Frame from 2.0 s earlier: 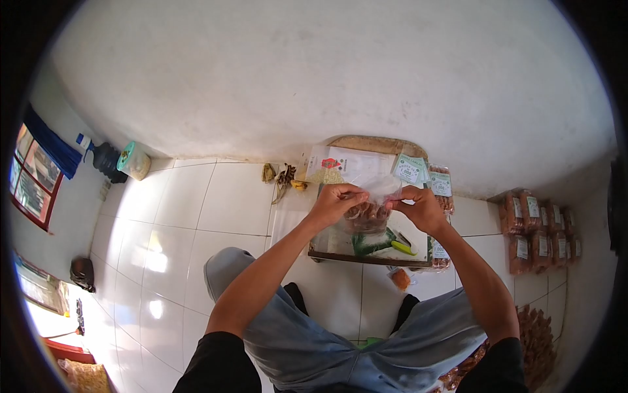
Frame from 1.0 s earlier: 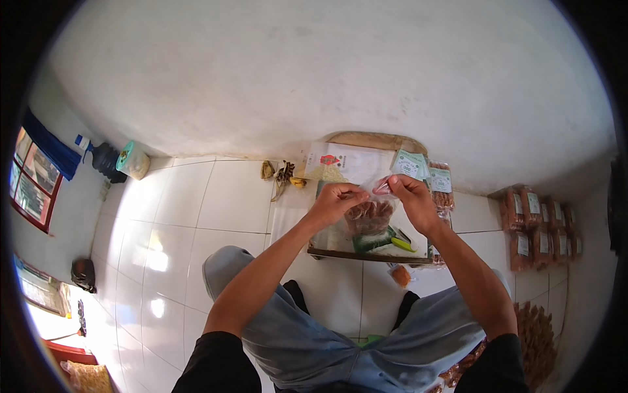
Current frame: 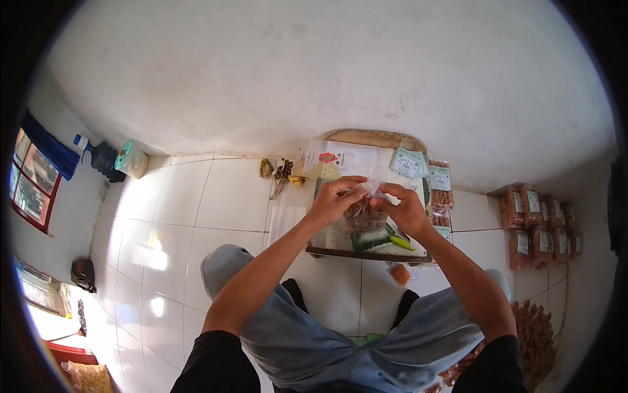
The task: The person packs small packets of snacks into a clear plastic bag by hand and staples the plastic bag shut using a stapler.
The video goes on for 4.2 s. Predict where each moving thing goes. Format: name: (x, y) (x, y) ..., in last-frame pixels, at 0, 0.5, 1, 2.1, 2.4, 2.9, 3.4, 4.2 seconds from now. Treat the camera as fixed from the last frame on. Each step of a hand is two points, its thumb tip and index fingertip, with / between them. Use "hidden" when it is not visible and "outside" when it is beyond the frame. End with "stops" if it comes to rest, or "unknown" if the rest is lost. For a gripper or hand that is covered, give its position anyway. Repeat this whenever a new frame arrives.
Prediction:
left hand: (362, 191)/(366, 189) (363, 195)/(367, 192) (365, 195)/(368, 194) (364, 193)/(366, 186) (363, 189)/(360, 181) (357, 180)/(351, 178) (362, 190)/(356, 181) (369, 199)/(368, 194)
right hand: (375, 202)/(376, 189) (387, 181)/(380, 179) (391, 166)/(384, 176) (375, 196)/(376, 191) (375, 197)/(375, 193) (379, 202)/(380, 194) (377, 193)/(377, 189) (380, 194)/(380, 189)

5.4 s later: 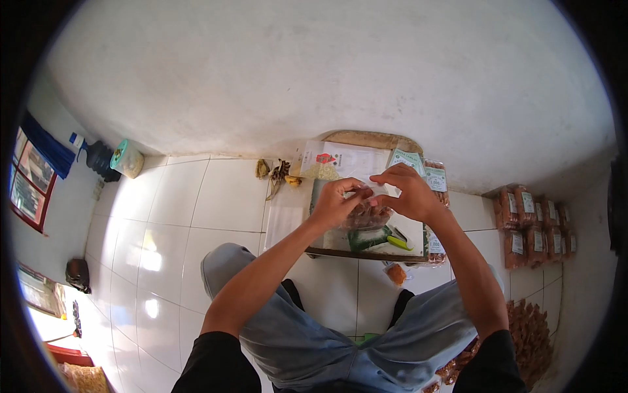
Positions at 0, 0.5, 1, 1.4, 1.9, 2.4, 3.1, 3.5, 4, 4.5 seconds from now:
left hand: (369, 193)/(368, 192) (370, 195)/(367, 188) (367, 194)/(370, 186) (368, 190)/(366, 186) (365, 169)/(363, 170) (364, 188)/(360, 187) (366, 190)/(364, 191) (367, 191)/(366, 195) (368, 199)/(361, 198) (358, 178)/(362, 173)
right hand: (378, 190)/(376, 177) (381, 195)/(382, 193) (383, 194)/(385, 192) (384, 195)/(385, 191) (385, 188)/(384, 184) (386, 201)/(386, 198) (384, 193)/(378, 187) (383, 202)/(376, 190) (381, 203)/(377, 197) (378, 177)/(375, 173)

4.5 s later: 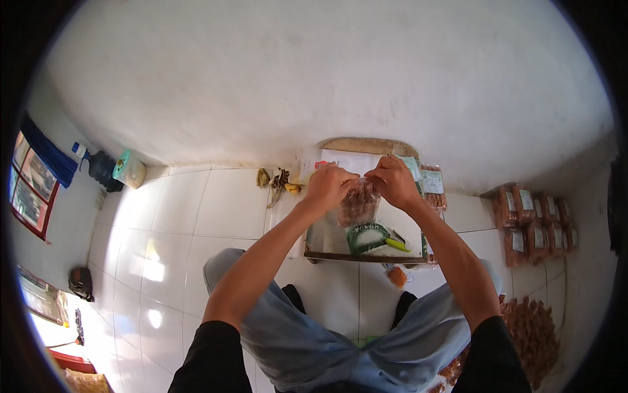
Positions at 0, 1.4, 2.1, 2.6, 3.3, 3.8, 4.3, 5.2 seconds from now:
clear plastic bag of snack packets: (359, 202) (353, 212) (351, 206) (353, 211) (355, 220) stops
left hand: (354, 181)/(357, 177) (349, 228)/(349, 228) (350, 227)/(347, 227) (352, 235)/(350, 235) (355, 249)/(352, 247) stops
right hand: (373, 180)/(370, 176) (367, 240)/(363, 229) (367, 237)/(362, 228) (368, 244)/(366, 238) (370, 251)/(380, 248) (365, 250)/(367, 250) (366, 253)/(368, 254) (387, 244)/(395, 240)

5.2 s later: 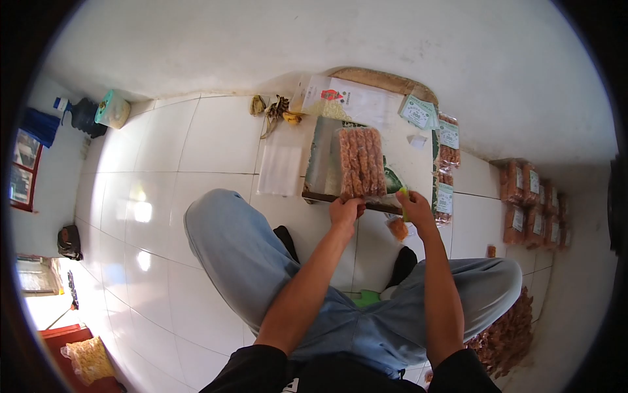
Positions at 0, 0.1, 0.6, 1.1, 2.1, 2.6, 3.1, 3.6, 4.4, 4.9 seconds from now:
lime green stapler: (404, 202) (400, 218) (379, 218) (381, 213) (385, 218) (398, 202) (397, 199) (397, 200) (374, 222) (368, 214)
right hand: (398, 194)/(405, 190) (397, 199)/(394, 206) (381, 203)/(372, 210) (383, 197)/(374, 204) (389, 197)/(377, 208) (376, 196)/(382, 197) (376, 197)/(384, 198) (375, 198)/(384, 199) (379, 202)/(370, 216) (369, 198)/(361, 208)

